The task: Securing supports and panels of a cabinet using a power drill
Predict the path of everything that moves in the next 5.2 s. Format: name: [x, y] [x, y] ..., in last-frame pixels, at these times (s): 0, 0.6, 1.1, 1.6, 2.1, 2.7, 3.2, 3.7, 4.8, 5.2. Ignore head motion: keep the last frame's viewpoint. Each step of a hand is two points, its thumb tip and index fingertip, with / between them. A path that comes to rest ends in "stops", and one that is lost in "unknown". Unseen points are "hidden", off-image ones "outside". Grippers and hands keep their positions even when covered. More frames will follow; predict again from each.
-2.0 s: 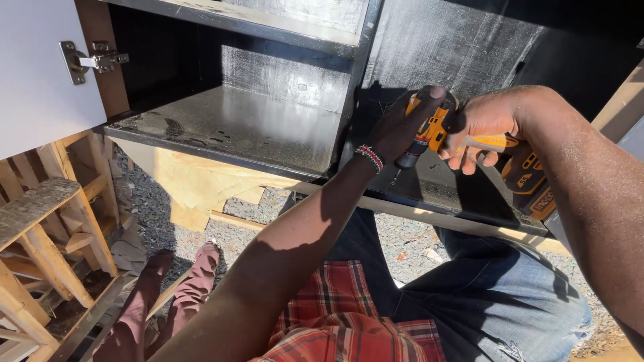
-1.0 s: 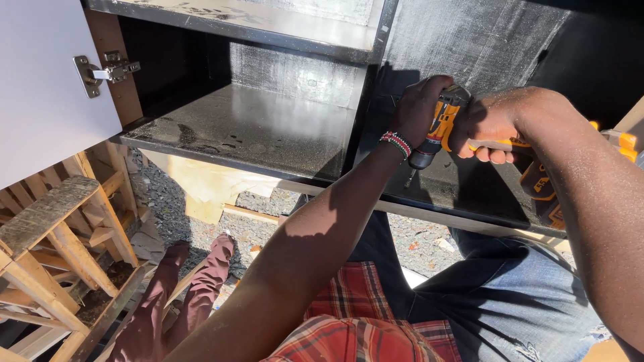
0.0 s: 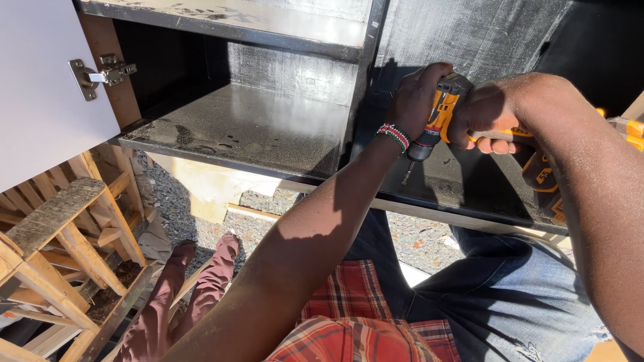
orange cordless drill: [446, 111] [447, 106] [446, 103] [449, 99] [457, 98] [444, 123] [439, 122] [437, 133] [429, 122] [427, 124]
long metal screw: [402, 185] [402, 185] [402, 185] [400, 177] [399, 172] [402, 123] [420, 85] [477, 70] [457, 59] [456, 62]
left hand: [440, 87]/[450, 67] [445, 82]/[456, 62] [421, 96]/[446, 117] [401, 179]/[403, 173] [408, 168]/[398, 180] [395, 123]/[400, 116] [406, 90]/[415, 80] [465, 68]/[478, 60] [442, 60]/[456, 59] [442, 62]/[457, 62]
right hand: [462, 145]/[475, 149] [466, 141]/[477, 145] [468, 140]/[479, 147] [465, 139]/[474, 141] [469, 137]/[483, 141] [455, 164]/[473, 163] [451, 163]/[476, 163] [456, 160]/[482, 154] [460, 143]/[458, 138] [459, 144]/[459, 137]

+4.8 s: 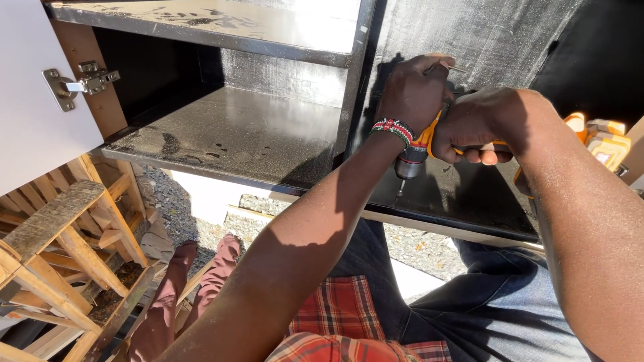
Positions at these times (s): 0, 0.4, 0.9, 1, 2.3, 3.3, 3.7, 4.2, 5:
orange cordless drill: [427, 135] [425, 136] [424, 136] [426, 136] [432, 143] [441, 143] [423, 140] [469, 125] [500, 94]
long metal screw: [456, 69] [455, 73] [456, 73] [457, 74] [464, 77] [475, 76] [444, 73] [428, 95] [396, 192]
left hand: [440, 70]/[456, 68] [440, 71]/[457, 70] [442, 71]/[457, 71] [444, 71]/[458, 71] [453, 73]/[469, 67] [454, 76]/[471, 72] [429, 73]/[444, 62] [417, 94]/[429, 94] [395, 177]/[391, 192]
right hand: [459, 158]/[457, 153] [458, 160]/[457, 151] [458, 159]/[452, 151] [460, 160]/[453, 152] [460, 163]/[475, 156] [466, 167]/[484, 160] [461, 160]/[467, 153] [485, 172]/[507, 173] [494, 145]/[508, 149]

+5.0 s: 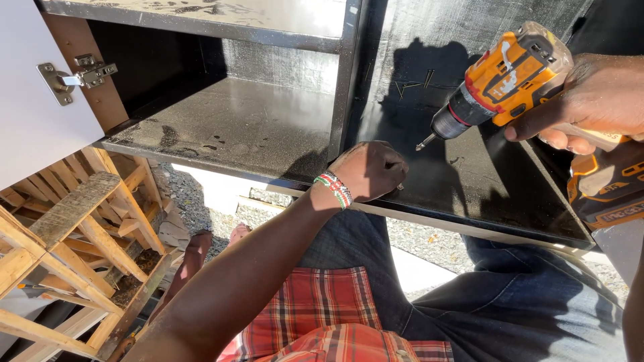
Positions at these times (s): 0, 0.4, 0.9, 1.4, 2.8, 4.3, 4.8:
orange cordless drill: [515, 80] [510, 79] [479, 94] [466, 97] [448, 97] [453, 111] [451, 114]
left hand: [400, 170]/[395, 185] [400, 176]/[405, 184] [410, 186]/[413, 190] [415, 187]/[409, 193] [395, 133]/[418, 112] [451, 75]/[479, 71] [443, 81]/[478, 72]
right hand: [507, 136]/[522, 140] [505, 136]/[513, 137] [491, 144]/[524, 146] [484, 140]/[496, 147] [480, 141]/[505, 132] [481, 146]/[503, 146] [482, 147]/[500, 146]

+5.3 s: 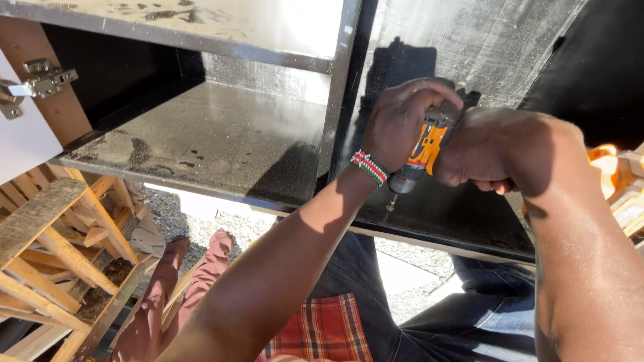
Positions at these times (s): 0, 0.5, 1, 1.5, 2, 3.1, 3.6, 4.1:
orange cordless drill: [428, 146] [427, 148] [424, 146] [454, 167] [434, 154] [488, 326] [453, 344] outside
long pale wooden plank: [433, 246] [433, 246] [433, 246] [433, 246] [433, 246] [390, 218] [467, 228] [512, 242]
left hand: [434, 105]/[458, 103] [428, 109]/[453, 112] [422, 106]/[451, 110] [458, 120]/[482, 127] [430, 123]/[461, 116] [349, 216]/[357, 213] [354, 206]/[358, 170] [353, 218]/[346, 175]
right hand: [460, 181]/[475, 178] [456, 182]/[469, 180] [446, 182]/[467, 186] [450, 201]/[489, 210] [465, 191]/[477, 188] outside/[469, 349] outside/[439, 346] outside

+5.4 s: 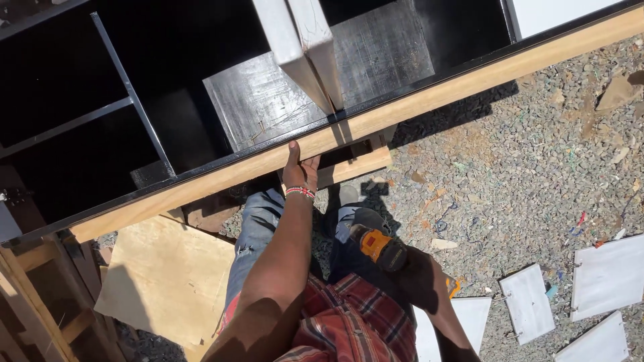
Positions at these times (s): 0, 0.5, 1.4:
orange cordless drill: [380, 248] [361, 227] [236, 164]
long pale wooden plank: [347, 131] [324, 140] [324, 140]
left hand: [293, 142]/[297, 144] [278, 172]/[285, 193] [213, 297]/[222, 293]
right hand: [382, 267]/[390, 249] [374, 244]/[373, 239] [236, 192]/[238, 173]

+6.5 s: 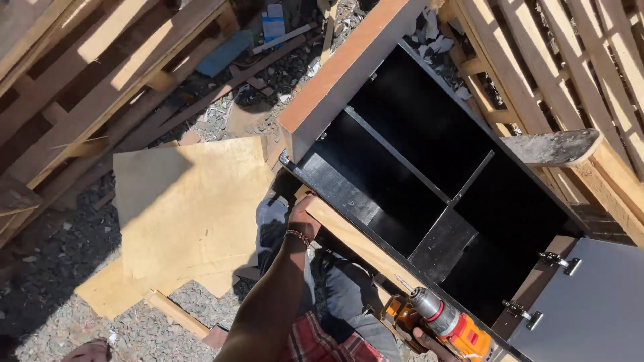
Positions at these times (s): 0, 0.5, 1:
long pale wooden plank: [413, 285] [474, 318] [465, 327]
left hand: [315, 194]/[311, 194] [313, 194]/[318, 192] [289, 192]/[290, 186]

